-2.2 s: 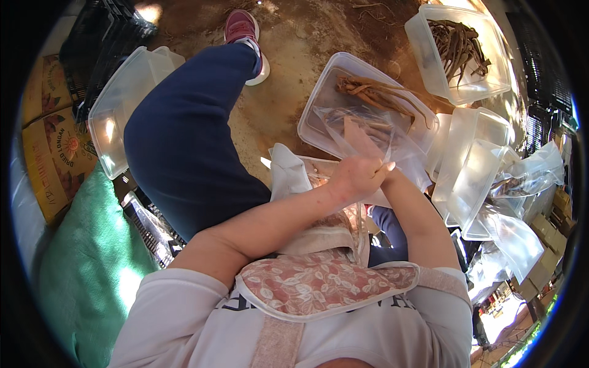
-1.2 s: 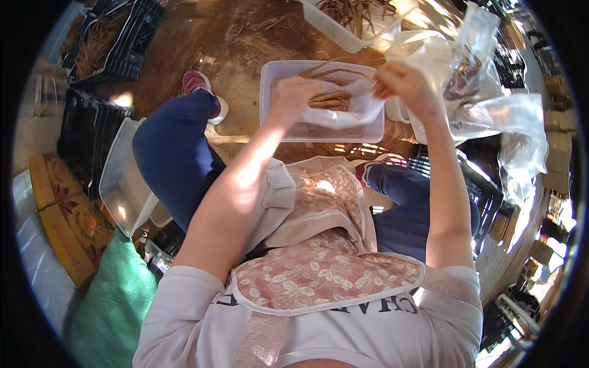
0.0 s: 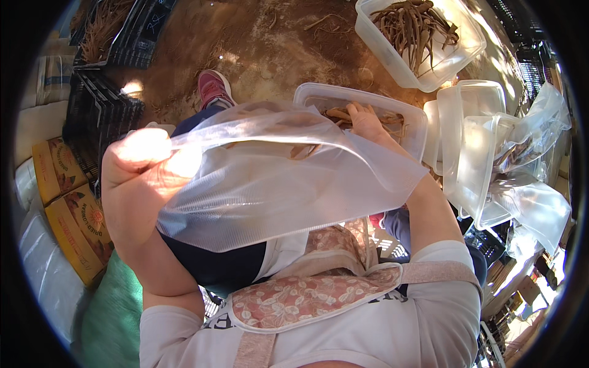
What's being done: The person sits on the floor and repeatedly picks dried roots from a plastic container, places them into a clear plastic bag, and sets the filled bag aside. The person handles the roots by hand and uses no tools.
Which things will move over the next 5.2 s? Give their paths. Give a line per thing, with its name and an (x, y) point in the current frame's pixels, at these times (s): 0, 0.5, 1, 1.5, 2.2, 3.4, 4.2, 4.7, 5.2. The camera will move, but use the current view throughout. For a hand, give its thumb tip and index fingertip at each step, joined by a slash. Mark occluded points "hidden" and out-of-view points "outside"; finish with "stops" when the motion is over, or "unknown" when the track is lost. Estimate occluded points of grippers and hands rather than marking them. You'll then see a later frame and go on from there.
clear plastic bag: (285, 179) (269, 182) (334, 211) (381, 183) (356, 175) (378, 162) (368, 163) (365, 169) (361, 164)
bunch of long dried roots: (359, 120) (358, 119) (488, 189) (521, 270) (377, 161) (320, 188) (370, 156) stops
small bunch of dried roots: (294, 147) (253, 154) (340, 172) (379, 181) hidden hidden hidden hidden hidden
left hand: (181, 164)/(155, 145) (192, 144)/(178, 159) (305, 154)/(261, 165) (374, 155)/(354, 153) (372, 140)/(367, 147) (373, 139)/(366, 150) (363, 135)/(361, 137) (364, 144)/(364, 143) (359, 166)/(359, 160)
right hand: (351, 123)/(348, 108) (360, 129)/(360, 119) (515, 218)/(515, 190) (528, 310)/(542, 282) (359, 199)/(393, 181) (323, 219)/(334, 204) (379, 189)/(397, 160) (376, 188)/(385, 160) (384, 191)/(392, 170)

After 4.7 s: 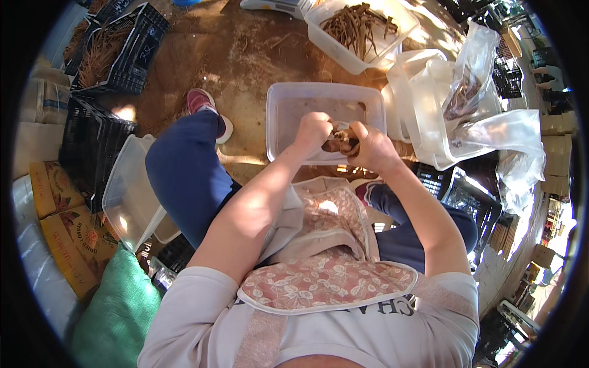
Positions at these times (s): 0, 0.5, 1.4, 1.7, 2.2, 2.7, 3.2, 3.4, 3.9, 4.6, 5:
clear plastic bag: (337, 143) (333, 140) (324, 123) (319, 123) (313, 135) (330, 119) (325, 127) (323, 125) (323, 124) (350, 145) (331, 158)
bunch of long dried roots: (341, 140) (346, 145) (331, 134) (331, 133) (323, 135) (340, 133) (331, 130) (327, 135) (319, 121) hidden hidden
left hand: (332, 123)/(333, 124) (331, 141)/(330, 138) (317, 124)/(321, 121) (322, 125)/(322, 116) (314, 147)/(311, 155) (331, 130)/(326, 140) (332, 143)/(325, 147) (313, 134)/(307, 136) (323, 138)/(318, 143) (333, 147)/(327, 150) (337, 203)/(332, 197)
right hand: (350, 156)/(352, 129) (359, 160)/(362, 141) (337, 146)/(338, 130) (338, 146)/(342, 127) (334, 151)/(335, 128) (344, 152)/(346, 124) (332, 150)/(331, 132) (327, 152)/(323, 133) (329, 143)/(327, 133) (326, 147)/(331, 142) (342, 167)/(345, 154)

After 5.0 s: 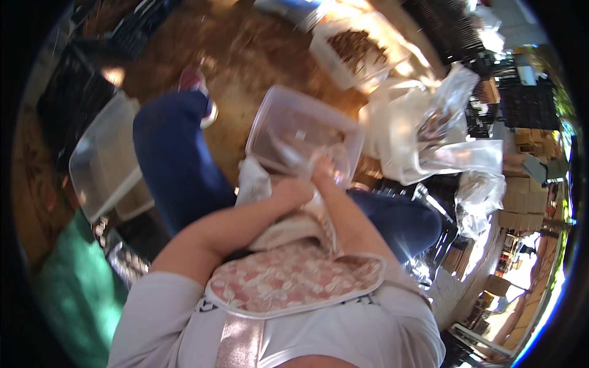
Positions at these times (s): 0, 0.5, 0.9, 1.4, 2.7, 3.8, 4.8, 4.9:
clear plastic bag: (304, 161) (317, 144) (310, 135) (301, 133) (306, 136) (392, 86) (398, 97) (399, 96)
bunch of long dried roots: hidden hidden hidden hidden (303, 133) (360, 126) (357, 104) (358, 104)
left hand: (306, 202)/(301, 197) (318, 189)/(315, 193) (326, 172)/(320, 176) (310, 168)/(306, 174) (308, 157)/(302, 168) (301, 115)/(296, 129) (313, 96)/(337, 92) (311, 96)/(336, 92)
right hand: (311, 173)/(316, 162) (317, 162)/(320, 157) (303, 153)/(309, 152) (292, 167)/(298, 167) (307, 160)/(310, 161) (431, 99)/(421, 90) (501, 127)/(491, 110) (489, 131)/(475, 115)

